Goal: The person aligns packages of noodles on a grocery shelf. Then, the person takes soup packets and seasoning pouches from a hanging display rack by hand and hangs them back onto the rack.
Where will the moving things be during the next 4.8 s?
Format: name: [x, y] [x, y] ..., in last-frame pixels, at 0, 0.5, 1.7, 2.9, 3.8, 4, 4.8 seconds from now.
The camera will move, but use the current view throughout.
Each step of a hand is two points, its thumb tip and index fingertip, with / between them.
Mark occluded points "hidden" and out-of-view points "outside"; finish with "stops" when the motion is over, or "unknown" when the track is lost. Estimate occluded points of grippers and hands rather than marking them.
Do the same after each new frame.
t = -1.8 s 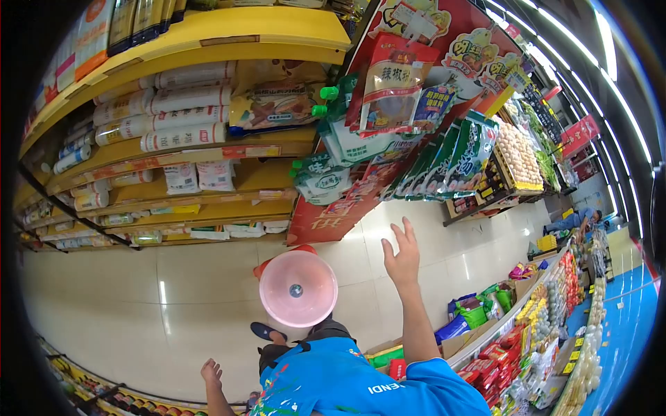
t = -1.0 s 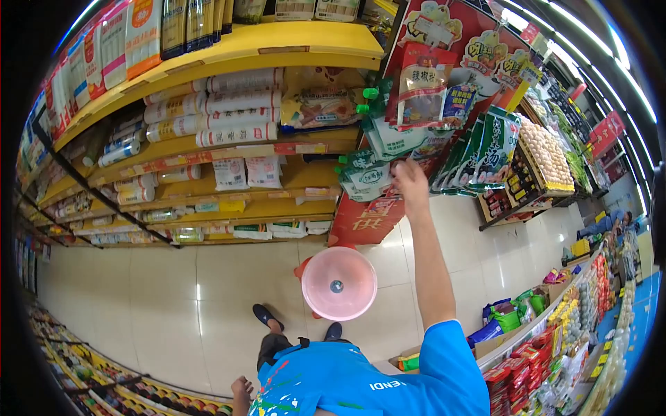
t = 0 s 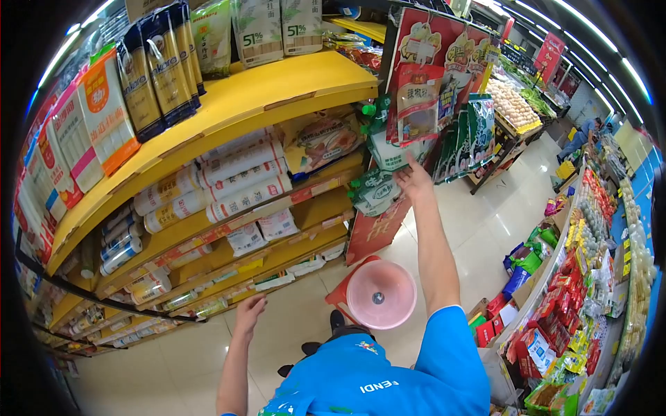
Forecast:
left hand: [264, 301]/[264, 296] [385, 169]/[374, 159] [440, 116]/[420, 118] [439, 121]/[423, 117] [396, 159]/[385, 154] [398, 159]/[388, 158] [394, 156]/[386, 153]
right hand: [408, 152]/[404, 156] [416, 159]/[412, 156] [400, 167]/[403, 158] [396, 165]/[405, 157] [400, 166]/[405, 158] [401, 166]/[406, 158] [404, 179]/[409, 171]

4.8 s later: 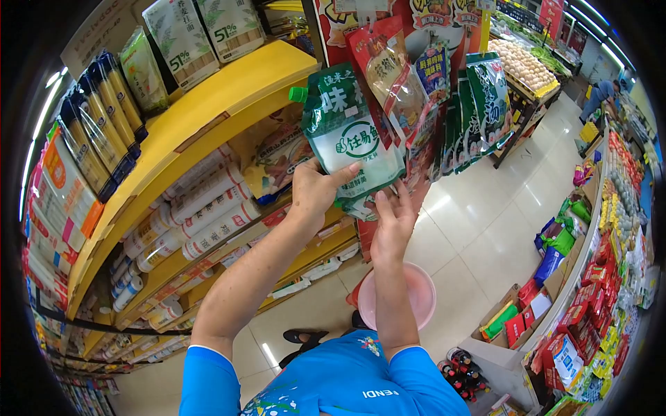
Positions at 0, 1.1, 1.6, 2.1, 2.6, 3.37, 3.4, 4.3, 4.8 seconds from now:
green and white spouted MSG pouch: [351, 133] [353, 134] [342, 131] [350, 131] [355, 131] [400, 124] [401, 124] [403, 121] [406, 134]
red chili powder packet: [391, 83] [391, 83] [386, 78] [396, 76] [385, 44] stops
left hand: [359, 167]/[350, 162] [367, 173]/[352, 166] [350, 169]/[337, 163] [352, 170]/[340, 164] [368, 172]/[348, 160] [339, 272]/[335, 257] [333, 277]/[329, 264] [269, 360]/[269, 362] [274, 348]/[275, 349]
right hand: [381, 193]/[392, 177] [360, 190]/[398, 161] [371, 170]/[359, 138] [400, 153]/[388, 109] [354, 205]/[375, 154] [388, 176]/[412, 152] [388, 175]/[412, 151] [400, 167]/[406, 149] [395, 176]/[418, 163]

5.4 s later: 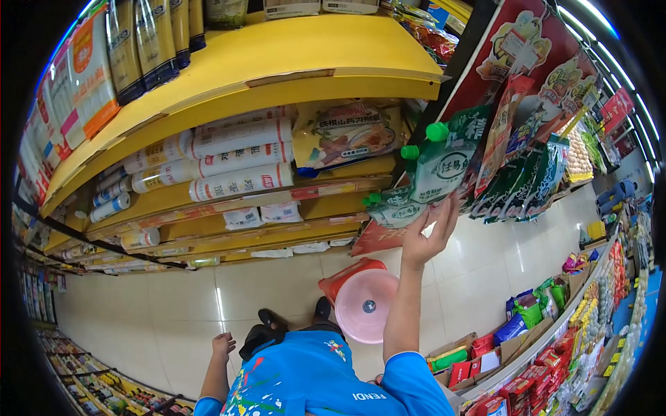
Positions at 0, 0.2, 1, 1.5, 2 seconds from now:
left hand: [229, 333]/[229, 334] [228, 326]/[229, 327] [224, 368]/[226, 371] [213, 352]/[218, 353] [209, 374]/[211, 376]
right hand: [432, 210]/[449, 198] [420, 220]/[434, 206] [327, 154]/[334, 130] [332, 162]/[337, 129] [287, 307]/[288, 295]

